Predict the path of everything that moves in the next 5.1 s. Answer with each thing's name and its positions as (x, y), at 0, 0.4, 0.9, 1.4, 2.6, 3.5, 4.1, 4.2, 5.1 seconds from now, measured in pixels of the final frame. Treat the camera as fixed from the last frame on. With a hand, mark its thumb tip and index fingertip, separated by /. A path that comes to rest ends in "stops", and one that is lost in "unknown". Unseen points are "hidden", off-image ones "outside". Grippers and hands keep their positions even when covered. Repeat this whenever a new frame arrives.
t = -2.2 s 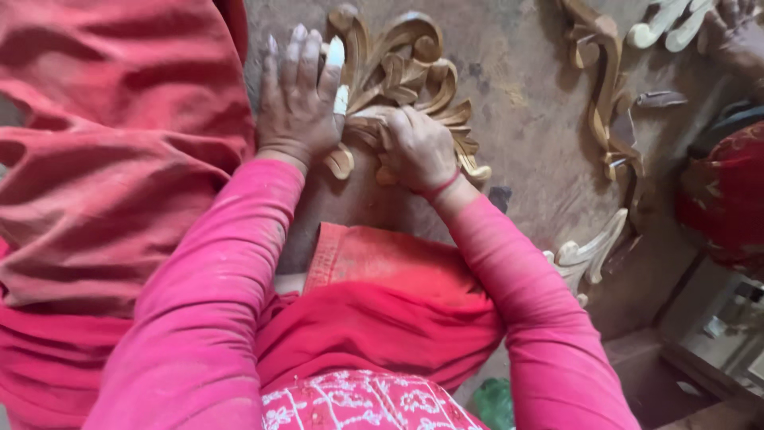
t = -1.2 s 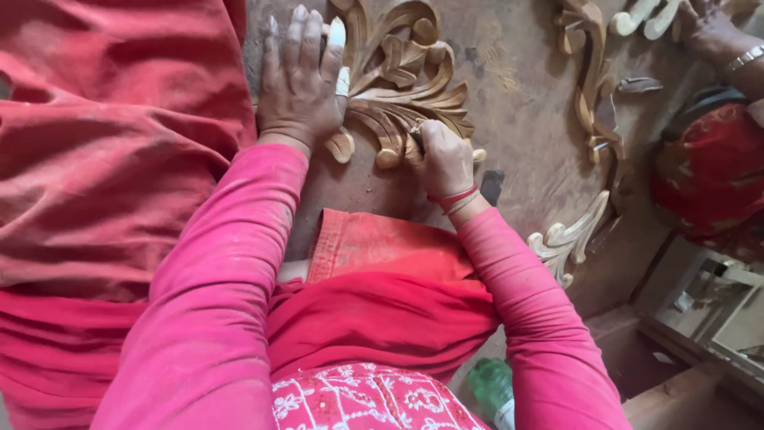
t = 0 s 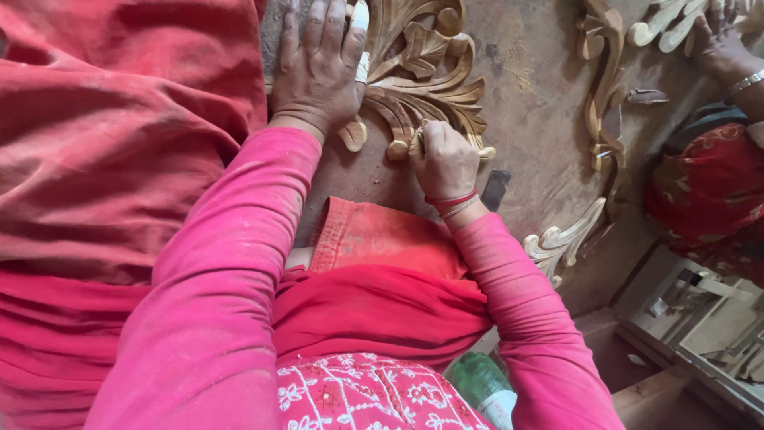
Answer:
brown carved wooden floral ornament: (401, 69) (397, 66) (394, 65) (397, 69) (355, 61) (386, 69) (389, 72) (385, 70) (391, 74)
small dark piece of sandpaper: (420, 139) (418, 137) (419, 127) (423, 129) (426, 115) (431, 141) (414, 139) (407, 128) (411, 141)
left hand: (365, 66)/(357, 2) (359, 66)/(353, 1) (354, 56)/(353, 6) (363, 58)/(355, 8) (417, 97)/(421, 101) (344, 45)/outside (339, 50)/(336, 9) (343, 46)/(337, 4) (334, 47)/(343, 14)
right hand: (415, 134)/(426, 131) (413, 132)/(423, 129) (411, 125)/(424, 127) (414, 121)/(424, 121) (415, 134)/(437, 96) (418, 143)/(430, 135) (406, 134)/(418, 128) (402, 130)/(415, 126) (401, 137)/(413, 132)

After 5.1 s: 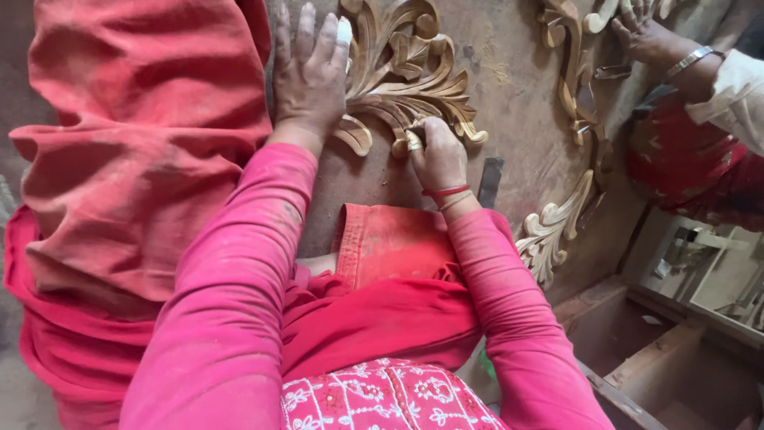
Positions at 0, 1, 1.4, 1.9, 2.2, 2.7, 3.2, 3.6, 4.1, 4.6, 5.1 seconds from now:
brown carved wooden floral ornament: (392, 76) (392, 78) (398, 77) (397, 70) (397, 69) (394, 70) (415, 63) (439, 70) (462, 74) stops
small dark piece of sandpaper: (418, 134) (380, 118) (366, 118) (383, 115) (397, 117) (412, 132) (423, 115) (414, 80) (458, 73) (468, 72) (454, 74)
left hand: (338, 60)/(342, 31) (344, 64)/(354, 32) (342, 60)/(359, 34) (346, 58)/(360, 32) (345, 58)/(358, 29) (340, 57)/(351, 29) (416, 117)/(417, 97) (427, 86)/(421, 73) (462, 82)/(452, 68) (468, 78)/(461, 71) (451, 77)/(447, 70)
right hand: (408, 132)/(419, 125) (385, 115)/(383, 107) (372, 121)/(372, 111) (386, 120)/(385, 107) (395, 115)/(404, 111) (402, 123)/(409, 117) (417, 121)/(422, 111) (502, 87)/(511, 79) (508, 74)/(527, 63) (501, 76)/(520, 64) (502, 77)/(520, 65)

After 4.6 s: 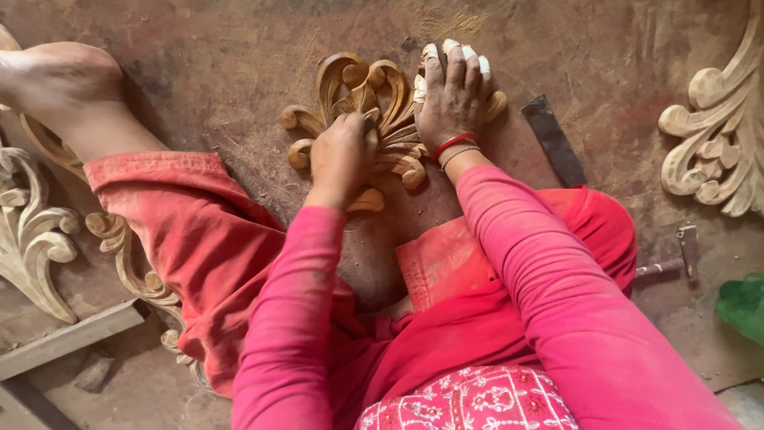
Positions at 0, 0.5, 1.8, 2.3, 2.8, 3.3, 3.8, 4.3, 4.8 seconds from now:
small dark piece of sandpaper: (369, 124) (361, 134) (390, 99) (396, 86) (401, 82) (399, 82) (402, 81) (389, 97) (376, 113)
left hand: (372, 129)/(361, 130) (357, 142)/(352, 137) (390, 107)/(382, 105) (404, 90)/(390, 85) (407, 87)/(396, 80) (406, 90)/(390, 85) (404, 90)/(394, 77) (392, 97)/(389, 99) (370, 125)/(368, 127)
right hand: (420, 80)/(433, 48) (420, 82)/(432, 51) (424, 79)/(434, 54) (432, 81)/(438, 58) (431, 80)/(440, 57) (434, 80)/(443, 56) (432, 80)/(443, 57) (431, 78)/(440, 54) (443, 84)/(445, 57)

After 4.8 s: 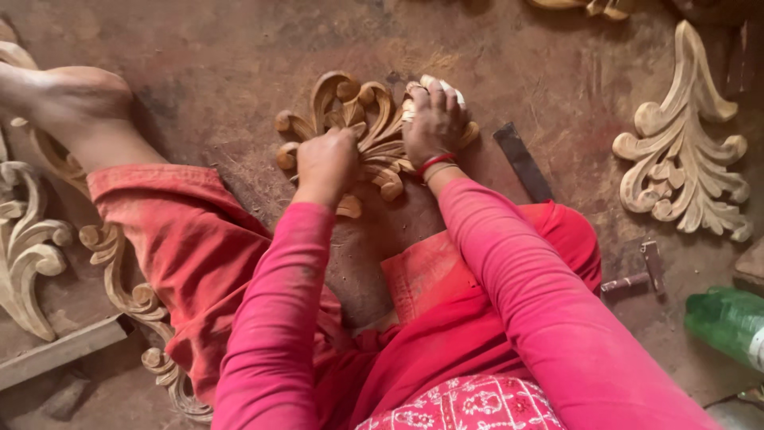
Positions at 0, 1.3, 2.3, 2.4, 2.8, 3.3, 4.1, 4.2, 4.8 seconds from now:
brown carved wooden floral ornament: (356, 136) (375, 136) (365, 130) (366, 133) (362, 133) (362, 132) (342, 156) (347, 169) (350, 172)
small dark piece of sandpaper: (355, 134) (412, 106) hidden hidden hidden (331, 133) (438, 142) (437, 160) (394, 166)
left hand: (350, 145)/(348, 146) (408, 115)/(404, 108) (407, 111)/(402, 108) (414, 100)/(410, 98) (401, 107)/(399, 107) (346, 129)/(343, 131) (338, 171)/(306, 153) (330, 170)/(300, 152) (348, 145)/(304, 123)
right hand: (414, 106)/(414, 83) (439, 101)/(448, 84) (436, 102)/(446, 84) (437, 97)/(444, 82) (433, 101)/(440, 82) (431, 86)/(435, 69) (449, 142)/(446, 127) (439, 168)/(434, 148) (394, 174)/(391, 161)

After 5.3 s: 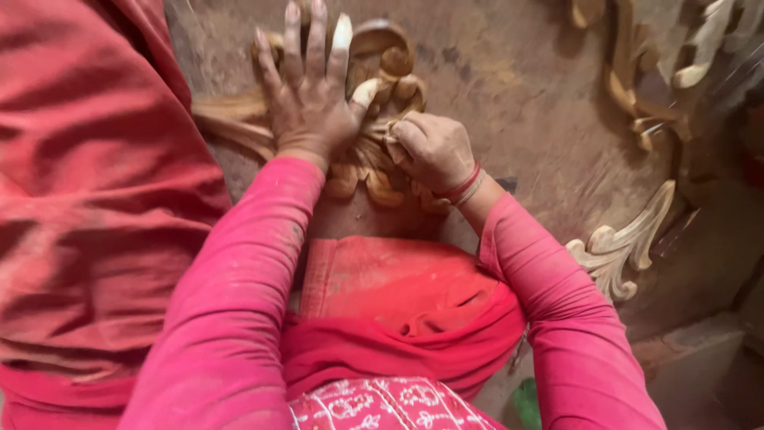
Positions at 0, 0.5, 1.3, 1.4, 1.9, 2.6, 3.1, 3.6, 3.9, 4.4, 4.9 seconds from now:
brown carved wooden floral ornament: (356, 117) (353, 119) (354, 122) (355, 122) (361, 124) (358, 112) (350, 119) (341, 113) (335, 116) (338, 112) (344, 111)
small dark piece of sandpaper: (393, 139) (427, 151) (419, 146) (429, 149) (430, 155) (398, 159) (416, 172) (391, 166) (387, 171) (385, 159) (382, 152)
left hand: (379, 85)/(344, 16) (377, 85)/(343, 18) (379, 80)/(340, 14) (380, 84)/(341, 16) (376, 80)/(337, 21) (373, 85)/(336, 23) (364, 76)/(320, 22) (358, 74)/(318, 19) (354, 75)/(310, 15) (356, 72)/(314, 13) (358, 84)/(323, 12)
right hand: (395, 143)/(403, 137) (412, 148)/(421, 139) (417, 149)/(420, 138) (421, 150)/(430, 140) (422, 148)/(432, 144) (405, 167)/(402, 160) (401, 169)/(416, 161) (383, 158)/(392, 158) (379, 161)/(386, 159) (376, 155)/(383, 155) (372, 148)/(384, 147)

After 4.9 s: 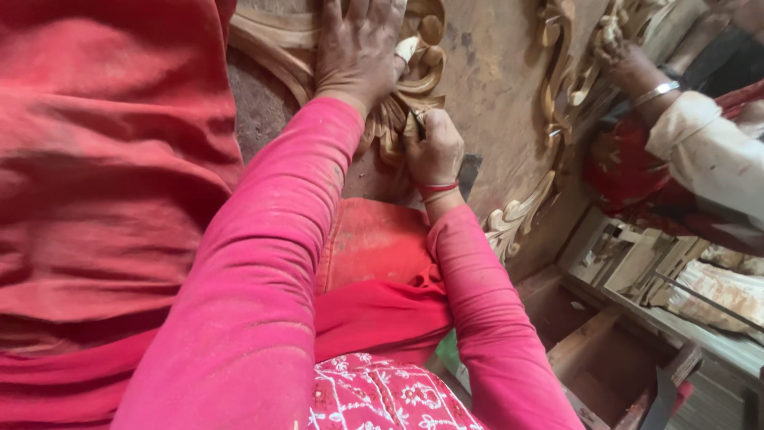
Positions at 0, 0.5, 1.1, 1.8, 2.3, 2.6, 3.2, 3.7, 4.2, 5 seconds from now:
small dark piece of sandpaper: (418, 124) (451, 155) (440, 141) (430, 139) (425, 145) (424, 140) (448, 154) (445, 137) (444, 145) (440, 145)
right hand: (409, 120)/(422, 121) (441, 148)/(451, 144) (429, 136)/(440, 132) (424, 136)/(434, 133) (421, 135)/(431, 135) (419, 142)/(430, 141) (435, 152)/(449, 145) (435, 138)/(446, 134) stops

